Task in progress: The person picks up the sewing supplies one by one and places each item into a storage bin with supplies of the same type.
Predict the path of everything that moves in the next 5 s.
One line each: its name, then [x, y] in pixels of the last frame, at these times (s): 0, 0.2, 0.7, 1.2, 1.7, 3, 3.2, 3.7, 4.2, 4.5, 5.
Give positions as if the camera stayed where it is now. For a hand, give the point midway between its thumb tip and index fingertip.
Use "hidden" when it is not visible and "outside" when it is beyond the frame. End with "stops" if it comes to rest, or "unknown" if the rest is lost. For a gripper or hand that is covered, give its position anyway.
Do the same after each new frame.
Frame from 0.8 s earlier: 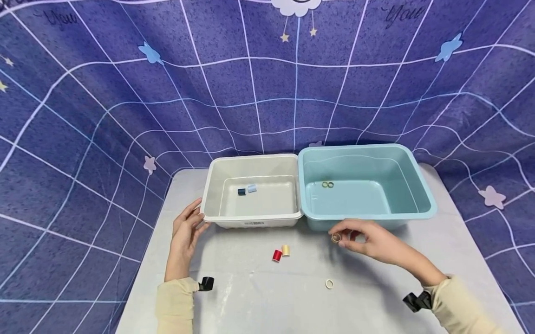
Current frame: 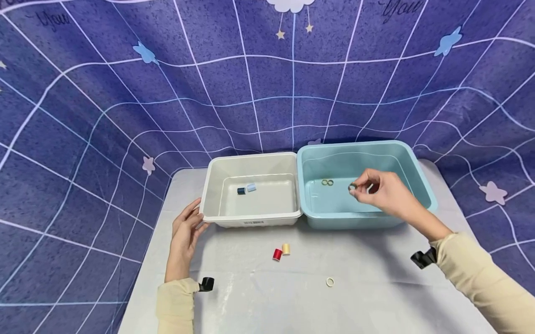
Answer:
small metal ring: [352, 188] [353, 174] [350, 160] [351, 160] [350, 166] [336, 185] stops
right hand: [347, 192] [348, 179] [344, 163] [345, 160] [343, 168] [332, 187] [329, 188] [328, 186] [331, 185] [335, 178] [336, 170]

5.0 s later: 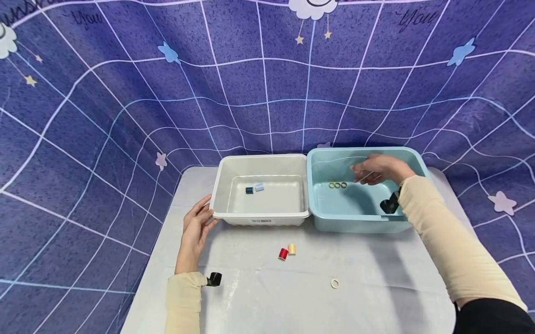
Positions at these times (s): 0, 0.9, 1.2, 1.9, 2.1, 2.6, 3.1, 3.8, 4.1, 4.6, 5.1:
small pale gold ring: [334, 283] [334, 283] [334, 283] [334, 283] [334, 283] [334, 283] [334, 283] [334, 277] [335, 274] [342, 254] [352, 228]
right hand: [346, 173] [351, 202] [354, 223] [348, 248] [342, 252] [329, 274] [326, 283] [326, 280] [328, 276] [335, 257] [344, 231]

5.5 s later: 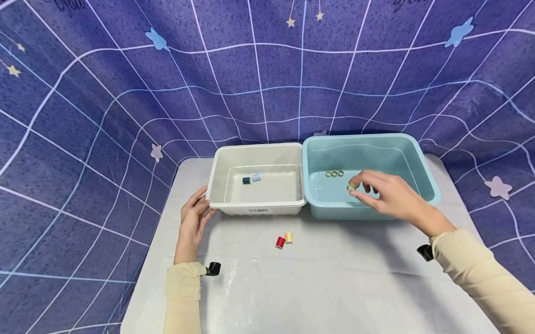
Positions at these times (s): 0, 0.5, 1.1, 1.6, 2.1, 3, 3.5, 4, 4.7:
small pale gold ring: [351, 187] [358, 169] [357, 163] [360, 162] [362, 161] [355, 167] [349, 173] stops
right hand: [347, 192] [352, 172] [350, 166] [353, 165] [355, 163] [351, 171] [347, 175] [342, 178] [349, 169]

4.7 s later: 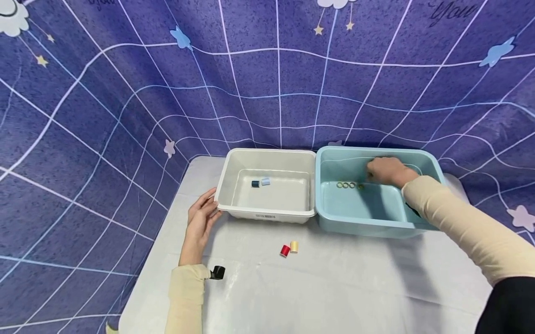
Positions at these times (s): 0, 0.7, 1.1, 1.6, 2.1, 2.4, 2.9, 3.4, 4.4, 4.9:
left hand: [211, 196] [211, 196] [212, 196] [212, 196] [212, 196] [212, 196] [211, 196] [212, 197] [230, 217] [253, 228]
right hand: [364, 181] [375, 177] [383, 184] [425, 192] [454, 205] [455, 205] [447, 206] stops

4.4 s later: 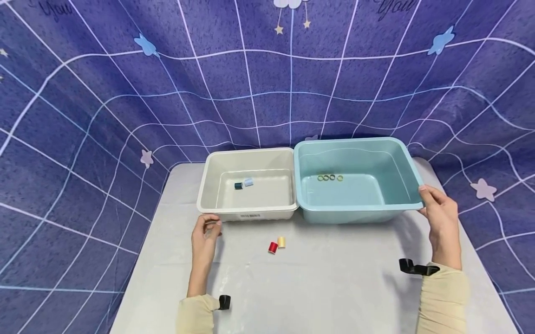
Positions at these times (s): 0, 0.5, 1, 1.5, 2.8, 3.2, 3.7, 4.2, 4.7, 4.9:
left hand: [213, 219] [237, 228] [253, 236] [262, 244] [268, 246] [267, 245] [264, 243] stops

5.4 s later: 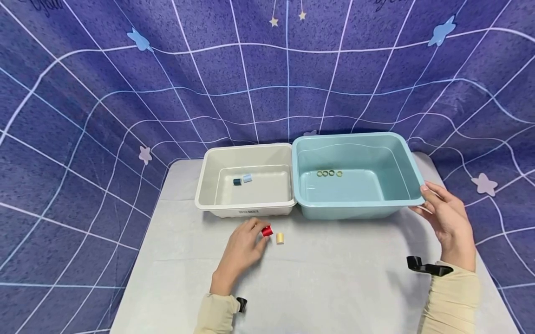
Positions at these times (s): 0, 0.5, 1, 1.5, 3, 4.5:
red thread spool: [267, 231] [265, 224] [265, 216] [260, 204] [255, 178] [258, 172]
left hand: [263, 232] [261, 225] [260, 218] [255, 204] [251, 179] [253, 175]

